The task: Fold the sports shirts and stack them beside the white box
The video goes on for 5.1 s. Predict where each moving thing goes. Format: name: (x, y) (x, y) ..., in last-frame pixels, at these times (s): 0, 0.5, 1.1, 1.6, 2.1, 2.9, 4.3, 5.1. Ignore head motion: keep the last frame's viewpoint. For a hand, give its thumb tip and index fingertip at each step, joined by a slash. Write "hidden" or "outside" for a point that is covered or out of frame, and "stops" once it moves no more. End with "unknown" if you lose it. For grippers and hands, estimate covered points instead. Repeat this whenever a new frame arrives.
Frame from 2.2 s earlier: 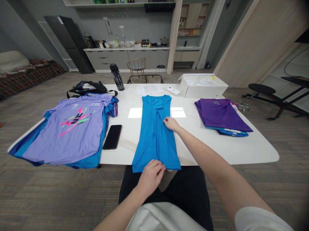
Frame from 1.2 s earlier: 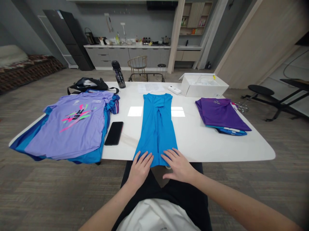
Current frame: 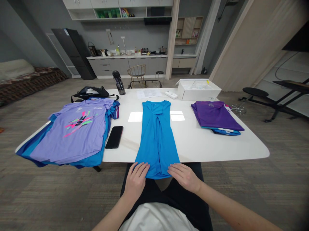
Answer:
turquoise blue sports shirt: (156, 136) (157, 134) (157, 105) (156, 111) (157, 113) (176, 93) (218, 113) (213, 110)
left hand: (142, 173)/(152, 165) (141, 168)/(149, 165) (154, 97)/(155, 98) (147, 100)/(145, 99) (150, 105)/(146, 104) (159, 85)/(156, 88) (209, 101)/(209, 97) (214, 122)/(213, 116)
right hand: (173, 174)/(166, 172) (177, 167)/(170, 165) (165, 101)/(163, 101) (164, 101)/(164, 101) (163, 105)/(168, 104) (189, 91)/(190, 89) (221, 101)/(225, 97) (214, 108)/(215, 104)

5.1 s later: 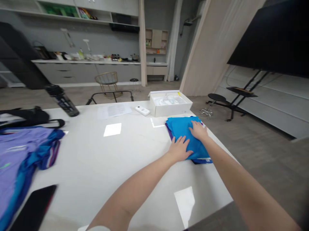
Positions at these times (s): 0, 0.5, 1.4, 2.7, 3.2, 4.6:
lavender printed sports shirt: (12, 157) (12, 157) outside outside outside hidden
left hand: (191, 150)/(189, 140) (44, 164)/(56, 159) outside outside outside unknown
right hand: (189, 127)/(190, 121) (75, 155)/(77, 157) (33, 133)/(42, 128) (28, 132)/(30, 131) (7, 133)/(9, 135) unknown

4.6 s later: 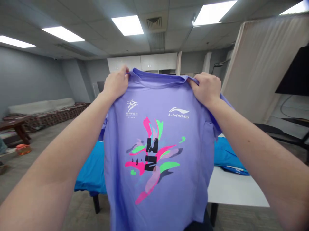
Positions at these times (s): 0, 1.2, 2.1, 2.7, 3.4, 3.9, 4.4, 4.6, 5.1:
lavender printed sports shirt: (157, 157) (165, 162) (164, 161) (165, 160) (164, 159) (164, 160) (164, 156) stops
left hand: (128, 76)/(128, 73) (142, 134)/(139, 136) (147, 137)/(146, 135) (156, 136)/(155, 134) (158, 133)/(156, 130) (151, 134)/(149, 132) (187, 168)/(188, 166) (205, 189)/(202, 176) (200, 197)/(201, 188)
right hand: (190, 76)/(192, 86) (182, 134)/(184, 134) (178, 138)/(180, 136) (178, 135)/(178, 135) (168, 130)/(168, 129) (183, 136)/(184, 135) (179, 143)/(178, 141) (180, 150)/(180, 146) (180, 152)/(179, 148)

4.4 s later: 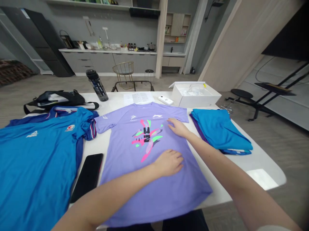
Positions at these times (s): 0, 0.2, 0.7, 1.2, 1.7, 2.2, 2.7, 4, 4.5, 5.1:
lavender printed sports shirt: (149, 144) (147, 147) (150, 148) (149, 147) (149, 151) (150, 149) (149, 153) (150, 153) (151, 151) (151, 147)
left hand: (183, 163)/(182, 158) (210, 194)/(202, 171) (205, 210)/(203, 192) (153, 207)/(155, 202) (154, 211)/(158, 206) (129, 208)/(138, 194) (111, 218)/(120, 204) (116, 158)/(119, 148) (109, 117)/(108, 114) (128, 118)/(126, 112)
right hand: (168, 124)/(166, 120) (170, 133)/(169, 127) (170, 137)/(169, 130) (166, 155)/(163, 144) (163, 207)/(161, 198) (172, 202)/(164, 199) (200, 196)/(193, 189) (185, 157)/(183, 152) (178, 110)/(177, 110) (174, 110)/(176, 107)

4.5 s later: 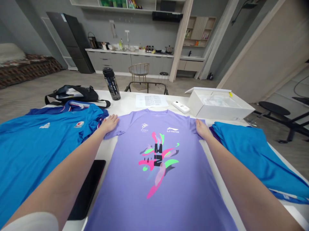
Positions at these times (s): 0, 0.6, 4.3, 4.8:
lavender printed sports shirt: (158, 164) (159, 159) (148, 165) (147, 164)
left hand: (119, 119)/(118, 115) (138, 122)/(137, 115) unknown
right hand: (196, 120)/(194, 120) (191, 120)/(194, 117) (164, 111)/(163, 111) (171, 125)/(173, 127)

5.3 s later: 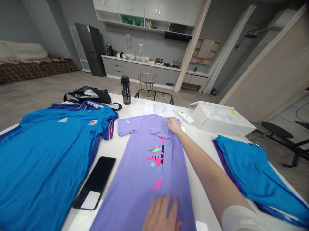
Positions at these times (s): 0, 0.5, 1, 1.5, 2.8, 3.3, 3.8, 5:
lavender printed sports shirt: (151, 167) (151, 165) (149, 166) (151, 163) (148, 178) (164, 167) (166, 171) (167, 181)
right hand: (168, 122)/(167, 120) (160, 119)/(160, 118) (150, 122)/(148, 121) (113, 126)/(121, 124) (140, 114)/(138, 114) (167, 113)/(164, 113) (173, 121)/(174, 120) unknown

